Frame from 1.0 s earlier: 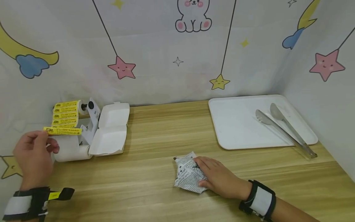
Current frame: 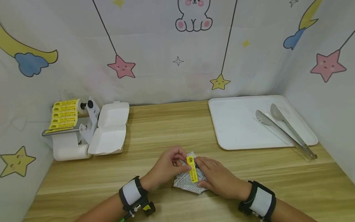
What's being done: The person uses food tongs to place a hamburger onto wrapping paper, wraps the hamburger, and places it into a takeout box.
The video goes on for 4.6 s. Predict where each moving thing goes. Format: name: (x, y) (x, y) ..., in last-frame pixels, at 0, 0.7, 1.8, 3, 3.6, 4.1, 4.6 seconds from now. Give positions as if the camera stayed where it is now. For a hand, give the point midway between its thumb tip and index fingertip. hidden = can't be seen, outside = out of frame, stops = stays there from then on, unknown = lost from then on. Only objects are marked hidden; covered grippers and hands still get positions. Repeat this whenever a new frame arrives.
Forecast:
yellow sticker label: (192, 169) (194, 170) (194, 171) (194, 170) (199, 164) (202, 159) (201, 165)
left hand: (186, 162) (189, 164) (188, 164) (190, 174) (190, 175) (191, 173) (193, 176)
right hand: (192, 169) (192, 169) (192, 161) (196, 161) unknown

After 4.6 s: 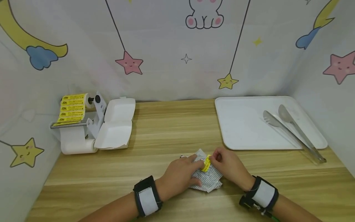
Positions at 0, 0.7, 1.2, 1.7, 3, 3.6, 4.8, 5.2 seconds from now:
yellow sticker label: (206, 164) (206, 167) (208, 167) (207, 168) (214, 164) stops
hamburger wrapped in printed paper: (204, 172) (205, 173) (206, 173) (207, 174) (216, 176) stops
clamshell takeout box: (117, 124) (117, 124) (117, 124) (117, 124) (117, 124) (117, 124) (120, 123) (124, 124)
left hand: (199, 175) (199, 175) (201, 168) (200, 171) (171, 153) (106, 143) (107, 148) (112, 150)
right hand: (209, 156) (205, 162) (204, 161) (205, 162) (198, 153) (156, 140) (130, 143) (135, 145)

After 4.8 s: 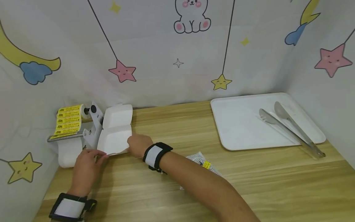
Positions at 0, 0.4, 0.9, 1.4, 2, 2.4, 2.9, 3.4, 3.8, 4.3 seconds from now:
yellow sticker label: (207, 165) (207, 165) (207, 165) (207, 165) (207, 165) (207, 165) (207, 165) (211, 174) (210, 177) (208, 178)
hamburger wrapped in printed paper: (200, 166) (200, 166) (200, 166) (200, 166) (200, 166) (200, 166) (200, 166) (206, 182) (207, 184) (204, 185)
clamshell takeout box: (116, 130) (121, 131) (134, 136) (149, 144) (162, 149) (159, 149) stops
left hand: (105, 156) (109, 158) (123, 164) (140, 175) (153, 183) (151, 162) (186, 168) (196, 182) (195, 183) (193, 181)
right hand: (128, 149) (133, 152) (147, 159) (165, 168) (178, 178) (176, 157) (205, 162) (206, 175) stops

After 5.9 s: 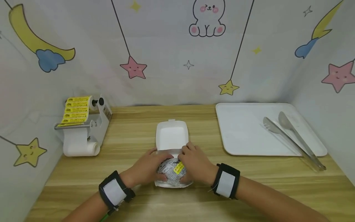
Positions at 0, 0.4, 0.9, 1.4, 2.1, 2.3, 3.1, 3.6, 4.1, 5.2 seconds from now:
clamshell takeout box: (172, 152) (172, 151) (177, 153) (177, 154) (177, 152) (176, 155) (178, 166) (179, 168) (179, 171) (181, 171)
left hand: (167, 167) (167, 167) (169, 165) (151, 129) (153, 126) (154, 129) (162, 150) (163, 154) (162, 160) (169, 174)
right hand: (177, 170) (177, 171) (179, 170) (191, 134) (188, 130) (186, 136) (188, 156) (188, 163) (191, 166) (187, 172)

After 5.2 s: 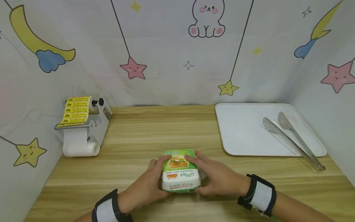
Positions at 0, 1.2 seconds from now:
right hand: (187, 172) (177, 179)

